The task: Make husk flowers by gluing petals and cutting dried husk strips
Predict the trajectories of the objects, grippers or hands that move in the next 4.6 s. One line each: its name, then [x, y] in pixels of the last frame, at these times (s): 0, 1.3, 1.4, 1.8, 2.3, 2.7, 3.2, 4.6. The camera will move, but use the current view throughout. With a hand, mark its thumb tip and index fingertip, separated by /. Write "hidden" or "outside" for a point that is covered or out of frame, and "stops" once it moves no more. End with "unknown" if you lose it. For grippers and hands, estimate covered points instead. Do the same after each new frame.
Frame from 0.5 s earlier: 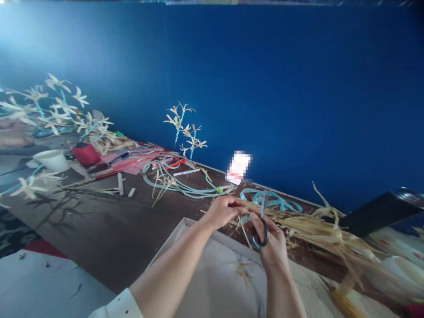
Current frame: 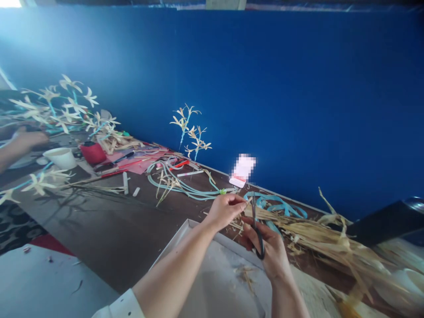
black-handled scissors: [256, 230] [257, 229] [260, 227] [265, 225] [263, 225] [256, 227] [251, 228] [282, 226]
right hand: [245, 231]/[243, 218] [245, 227]/[244, 217] [248, 225]/[248, 215] [254, 222]/[252, 214] [252, 222]/[250, 214] [246, 226]/[244, 216] [240, 229]/[238, 220] [269, 219]/[269, 215]

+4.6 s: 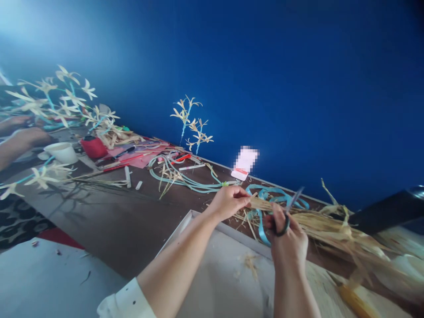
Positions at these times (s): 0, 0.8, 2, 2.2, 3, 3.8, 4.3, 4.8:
black-handled scissors: [286, 215] [299, 218] [302, 222] [292, 218] [284, 216] [281, 214] [260, 218] [259, 220]
long dried husk strip: [264, 205] [271, 207] [274, 213] [270, 212] [268, 211] [263, 210] [273, 215] [271, 214]
left hand: [253, 198]/[252, 200] [257, 208]/[254, 207] [259, 207]/[254, 206] [259, 206]/[254, 205] [263, 208]/[257, 206] [261, 213]/[259, 211] [259, 199]/[256, 199] [254, 197]/[253, 197]
right hand: [274, 208]/[272, 206] [290, 209]/[287, 208] [292, 209]/[287, 208] [281, 208]/[277, 207] [267, 213]/[274, 198] [265, 213]/[273, 199] [251, 218]/[247, 211] [249, 218]/[245, 210]

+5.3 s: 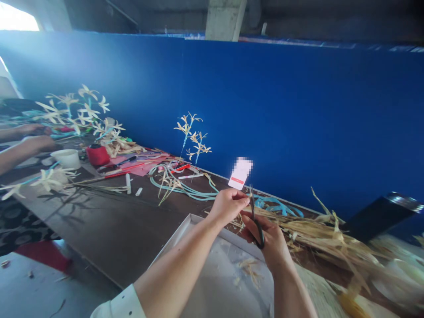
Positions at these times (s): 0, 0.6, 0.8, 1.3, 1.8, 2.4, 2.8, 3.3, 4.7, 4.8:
black-handled scissors: [254, 221] [254, 221] [259, 217] [290, 221] [300, 223] [293, 221] [288, 220] [259, 215] [227, 193] hidden
long dried husk strip: [265, 215] [265, 215] [268, 215] [263, 214] [258, 212] [257, 213] [256, 211] [283, 221] [256, 211] [256, 212]
left hand: [251, 199]/[249, 201] [249, 199]/[248, 201] [251, 198]/[249, 201] [255, 204]/[253, 205] [256, 248]/[260, 250] [228, 215]/[230, 216] [238, 214]/[237, 219] [262, 217]/[258, 217] [227, 193]/[226, 197] [222, 194]/[220, 196]
right hand: [245, 219]/[241, 213] [243, 220]/[241, 215] [249, 215]/[246, 211] [278, 209]/[276, 209] [289, 212]/[287, 211] [285, 211]/[285, 215] [279, 210]/[278, 214] [255, 220]/[259, 217] [267, 219]/[265, 218] [260, 221]/[258, 224]

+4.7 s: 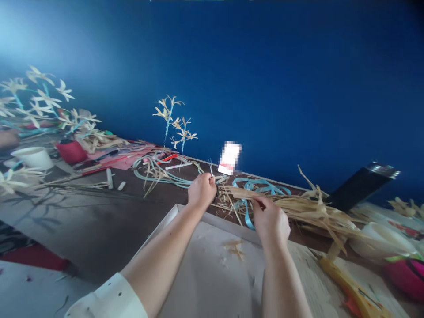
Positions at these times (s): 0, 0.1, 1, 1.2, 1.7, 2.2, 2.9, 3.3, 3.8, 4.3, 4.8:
black-handled scissors: [213, 178] hidden hidden hidden hidden hidden [210, 194] [210, 194] [210, 194] [210, 194] hidden
husk flower stem with blue wrapping: hidden hidden [243, 197] [241, 192] [234, 188] [276, 185] [253, 194] [257, 193] stops
left hand: [213, 178]/[213, 182] [209, 180]/[208, 182] [217, 180]/[219, 179] [227, 183]/[227, 190] [231, 182]/[232, 187] [236, 194]/[237, 193] [231, 248]/[232, 245] [230, 241]/[233, 241] [230, 235]/[236, 236] [230, 232]/[235, 233] [238, 193]/[238, 193]
right hand: [254, 200]/[252, 199] [247, 203]/[246, 206] [244, 201]/[243, 204] [243, 196]/[242, 194] [236, 196]/[235, 190] [269, 191]/[272, 186] [253, 195]/[261, 179] [254, 195]/[258, 183] [254, 196]/[257, 184] [253, 194]/[255, 184] [258, 191]/[255, 187]

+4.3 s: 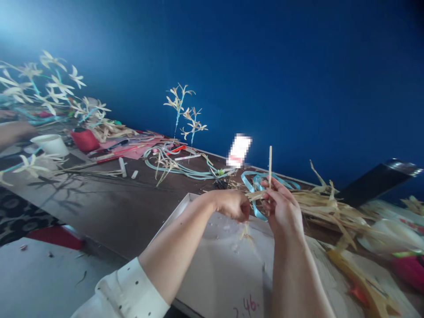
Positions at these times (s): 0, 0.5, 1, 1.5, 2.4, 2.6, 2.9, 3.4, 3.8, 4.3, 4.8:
husk flower stem with blue wrapping: [270, 185] [270, 182] [255, 182] [259, 182] [256, 181] [256, 181] [257, 181] [254, 183] [257, 183] [251, 185] [251, 181]
left hand: [242, 221]/[247, 223] [252, 185]/[250, 185] [250, 180]/[249, 180] [249, 182]/[251, 180] [253, 179]/[249, 181] [252, 178]/[249, 179] [247, 172]/[243, 172] [250, 180]/[253, 173] [248, 175]/[251, 180] [251, 184]/[252, 187] [256, 183]/[255, 189]
right hand: [267, 186]/[268, 177] [272, 183]/[268, 180] [258, 187]/[257, 180] [261, 186]/[261, 180] [260, 186]/[257, 179] [260, 186]/[256, 179] [260, 185]/[257, 179] [258, 187]/[254, 179] [261, 186]/[258, 180] [255, 187]/[250, 180] [257, 187]/[252, 181]

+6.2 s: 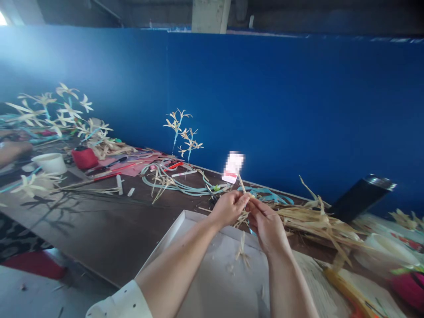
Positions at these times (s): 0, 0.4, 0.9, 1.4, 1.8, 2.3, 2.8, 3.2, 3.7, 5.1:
husk flower stem with blue wrapping: [246, 195] [244, 195] [244, 193] [260, 194] [245, 196] [246, 196] [252, 194] [275, 200] [273, 199] [253, 182]
left hand: [248, 195]/[247, 203] [244, 193]/[244, 205] [245, 193]/[244, 203] [246, 194]/[244, 205] [241, 192]/[243, 200] [245, 195]/[247, 202] [247, 198]/[243, 206] [244, 211]/[243, 219] [233, 248]/[225, 245] [237, 215]/[235, 216]
right hand: [249, 203]/[246, 196] [248, 202]/[244, 195] [250, 202]/[246, 191] [264, 204]/[261, 194] [252, 202]/[249, 191] [249, 201]/[246, 194] [256, 202]/[255, 193] [276, 200]/[278, 195] [272, 200]/[274, 195] [253, 182]/[253, 179]

